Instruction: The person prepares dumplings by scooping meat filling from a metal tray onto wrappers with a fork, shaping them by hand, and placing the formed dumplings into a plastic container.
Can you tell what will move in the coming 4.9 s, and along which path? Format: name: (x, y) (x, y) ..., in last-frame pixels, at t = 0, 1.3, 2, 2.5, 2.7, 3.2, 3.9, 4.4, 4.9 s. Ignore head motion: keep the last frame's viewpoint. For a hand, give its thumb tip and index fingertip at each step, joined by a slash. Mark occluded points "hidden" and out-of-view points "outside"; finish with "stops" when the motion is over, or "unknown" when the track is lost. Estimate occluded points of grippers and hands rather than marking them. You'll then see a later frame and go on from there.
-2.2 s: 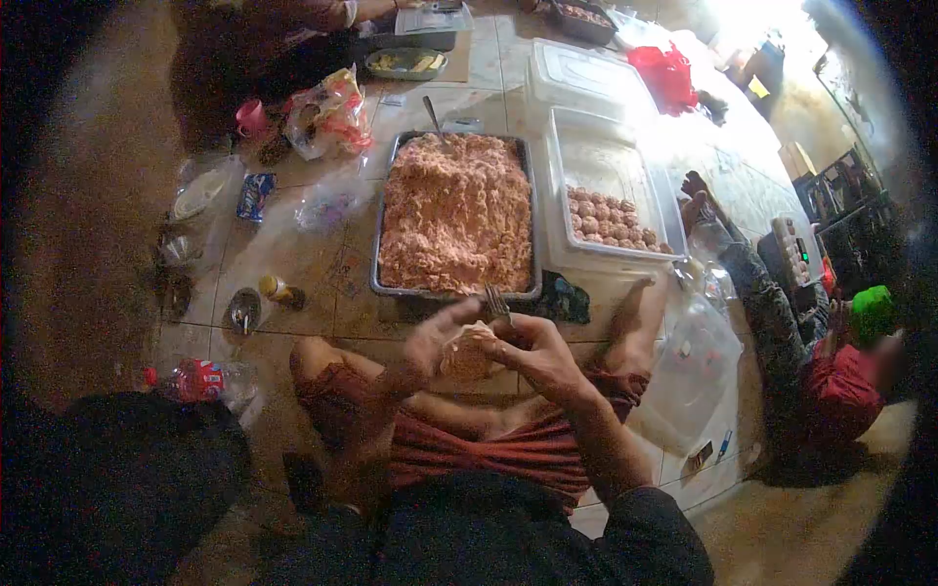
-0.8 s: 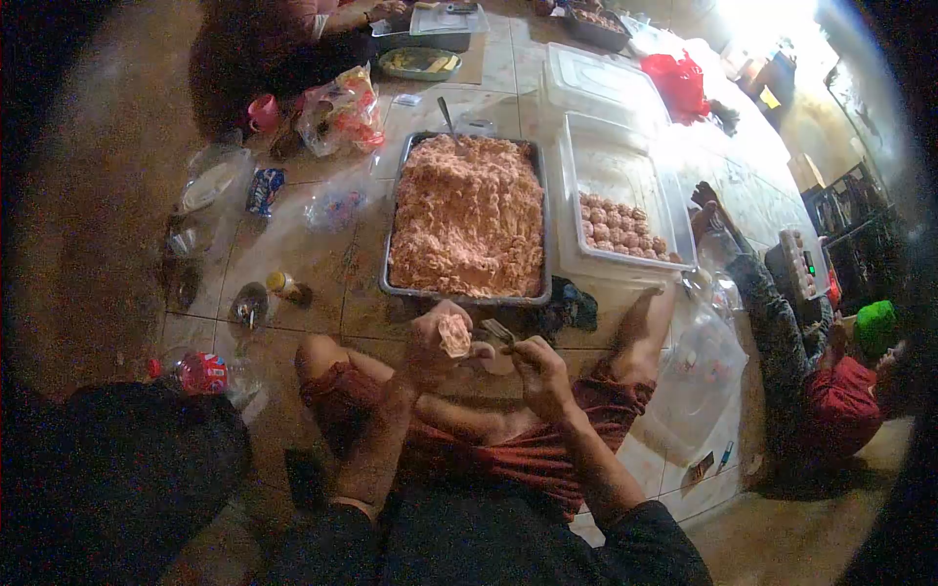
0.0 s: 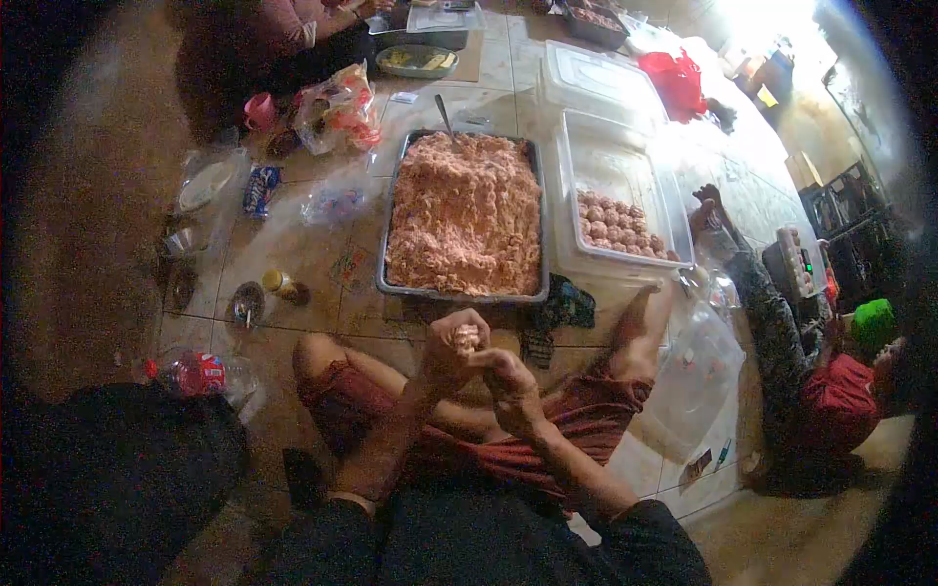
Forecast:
metal fork: hidden (493, 340) (497, 344) (509, 310) (527, 298) (498, 341) (512, 329) (511, 346) (490, 351)
meat dumpling in a wrapper: (466, 338) (461, 338) (453, 333) (462, 334) (454, 321) (457, 331) (457, 332) (460, 333) (458, 342)
left hand: (500, 347)/(482, 333) (482, 345)/(465, 327) (484, 344)/(466, 333) (481, 337)/(478, 312) (471, 333)/(467, 308) (489, 337)/(471, 335) (489, 345)/(471, 335) (481, 350)/(469, 330) (488, 359)/(472, 341)
right hand: (488, 374)/(483, 364) (504, 357)/(506, 345) (513, 360)/(509, 350) (522, 339)/(522, 325) (549, 302)/(548, 289) (517, 358)/(517, 348) (529, 357)/(531, 348) (525, 359)/(527, 352) (509, 371)/(511, 361)

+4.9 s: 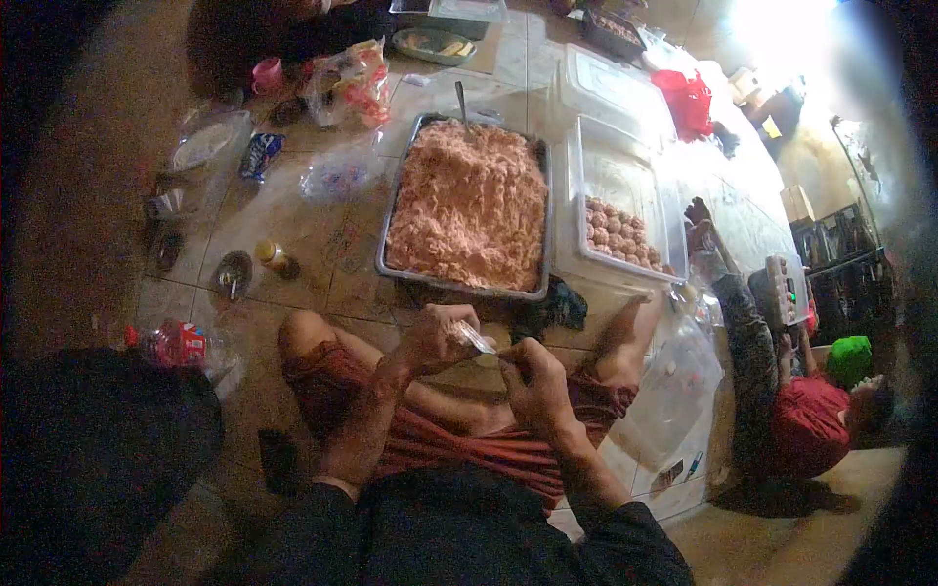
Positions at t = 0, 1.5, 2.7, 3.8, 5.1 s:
metal fork: (482, 344) (518, 309) (490, 260) (510, 255) (545, 244)
meat dumpling in a wrapper: (459, 333) (427, 327) (645, 239) hidden hidden
left hand: (489, 352)/(472, 333) (462, 343)/(452, 322) (418, 317)/(408, 343) (491, 363)/(498, 340) (496, 345)/(493, 339)
right hand: (510, 366)/(513, 356) (540, 328)/(541, 323) (644, 232)/(645, 238) (539, 280)/(543, 264) (555, 238)/(554, 235)

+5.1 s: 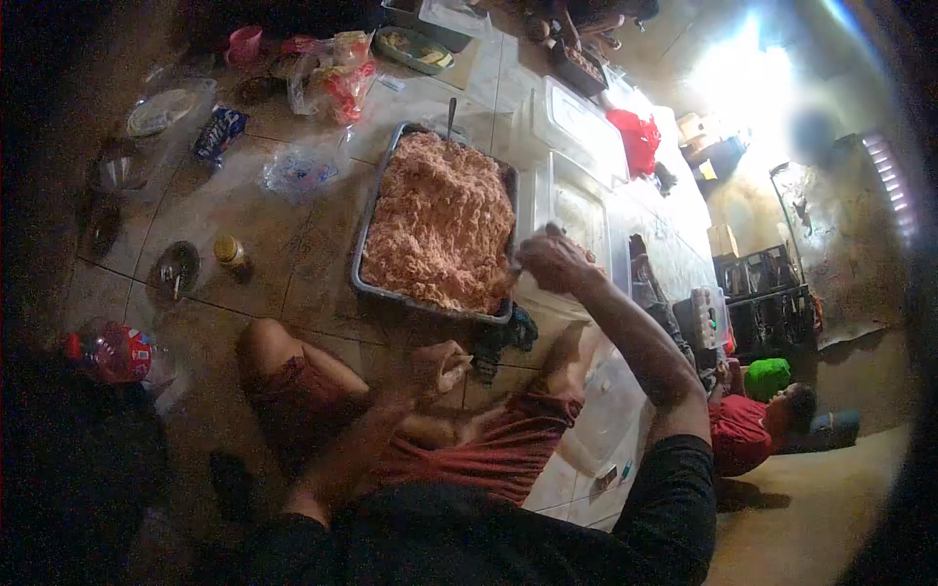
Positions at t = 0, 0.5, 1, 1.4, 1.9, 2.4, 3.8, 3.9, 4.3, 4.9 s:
metal fork: (517, 272) (522, 286) (486, 320) (481, 353) (485, 345) (488, 335) (493, 346) (498, 346) (486, 345) (497, 282)
meat dumpling in a wrapper: (451, 372) (456, 358) (476, 304) (425, 318) (446, 352) (422, 327) (455, 344) (462, 342) (441, 340) (413, 303)
left hand: (464, 365)/(460, 360) (464, 353)/(463, 353) (418, 275)/(481, 273) (376, 279)/(438, 280) (406, 288)/(474, 325) (392, 286)/(442, 296) (413, 305)/(470, 322) (407, 312)/(462, 321) (424, 316)/(452, 309) (414, 311)/(422, 300)
right hand: (527, 267)/(525, 264) (538, 296)/(538, 288) (496, 345)/(497, 331) (504, 381)/(501, 365) (503, 356)/(494, 340) (509, 363)/(509, 348) (512, 372)/(514, 360) (512, 369)/(516, 358) (509, 373)/(511, 363) (514, 311)/(516, 304)

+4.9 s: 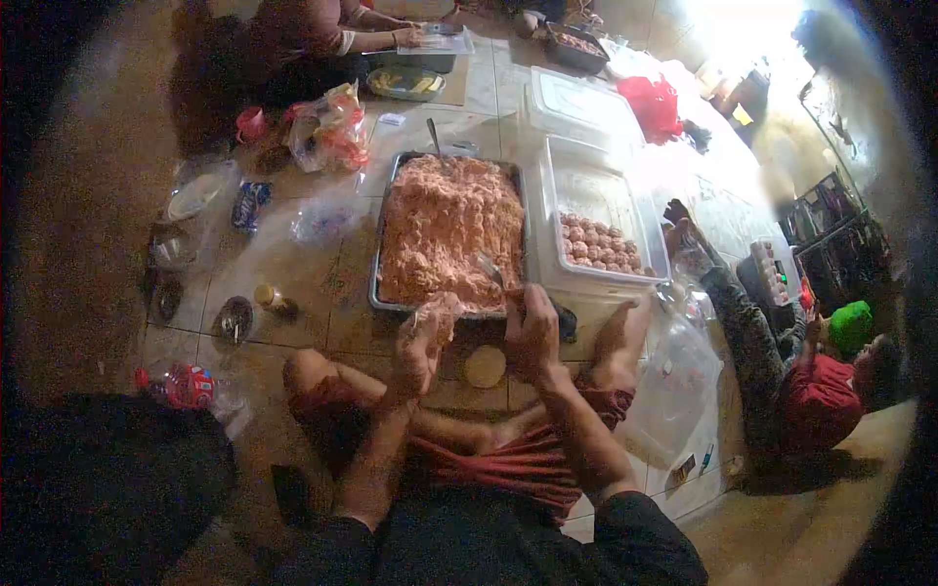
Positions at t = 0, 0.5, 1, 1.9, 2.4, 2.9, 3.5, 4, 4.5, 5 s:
metal fork: (495, 277) (482, 318) (490, 334) (476, 332) (476, 363) (483, 363) (495, 361) (477, 372) (491, 377) (491, 377)
meat dumpling in a wrapper: (434, 314) (454, 327) (453, 338) (457, 365) (446, 332) (438, 334) (427, 342) (436, 338) (438, 348) (428, 345)
left hand: (433, 320)/(444, 309) (417, 292)/(465, 295) (416, 296)/(465, 303) (450, 366)/(469, 348) (469, 344)/(469, 328) (471, 350)/(461, 343) (466, 348)/(461, 328) (469, 347)/(458, 338) (464, 359)/(457, 337) (437, 344)/(446, 333)
right hand: (515, 301)/(516, 294) (500, 341)/(485, 311) (500, 362)/(505, 340) (474, 348)/(479, 332) (483, 374)/(473, 368) (488, 378)/(479, 375) (502, 376)/(490, 375) (481, 390)/(473, 384) (497, 393)/(490, 387) (500, 395)/(491, 386)

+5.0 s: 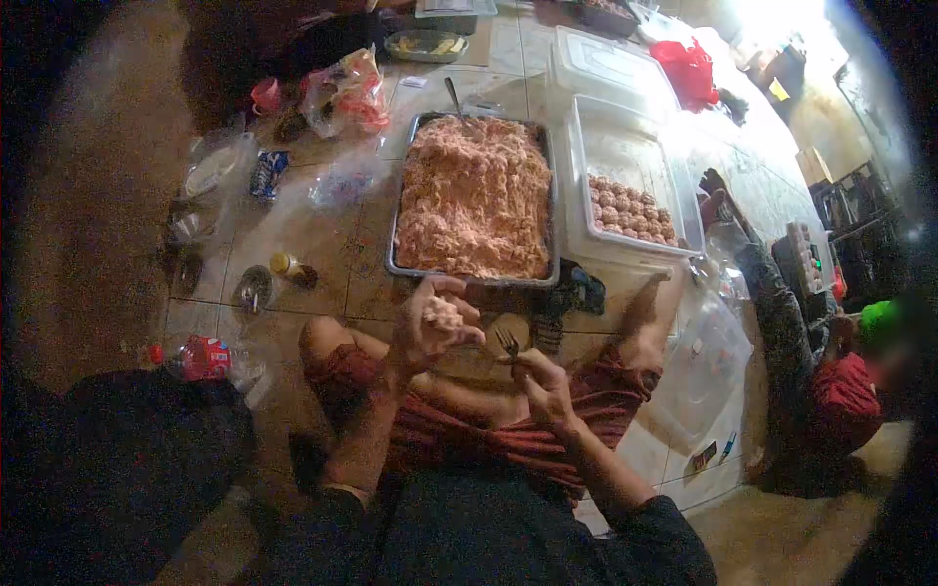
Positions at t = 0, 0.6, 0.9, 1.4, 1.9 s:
metal fork: (510, 349) (513, 330) (526, 332) (498, 340) (515, 255)
meat dumpling in a wrapper: (443, 314) (459, 317) (466, 329) (469, 322) (451, 346)
left hand: (451, 313)/(463, 301) (490, 342)/(470, 318) (486, 349)/(483, 323) (497, 340)/(477, 323) (474, 370)/(462, 346)
right hand: (519, 368)/(510, 358) (537, 354)/(534, 338) (557, 348)/(552, 334) (529, 357)/(526, 346) (532, 261)/(531, 252)

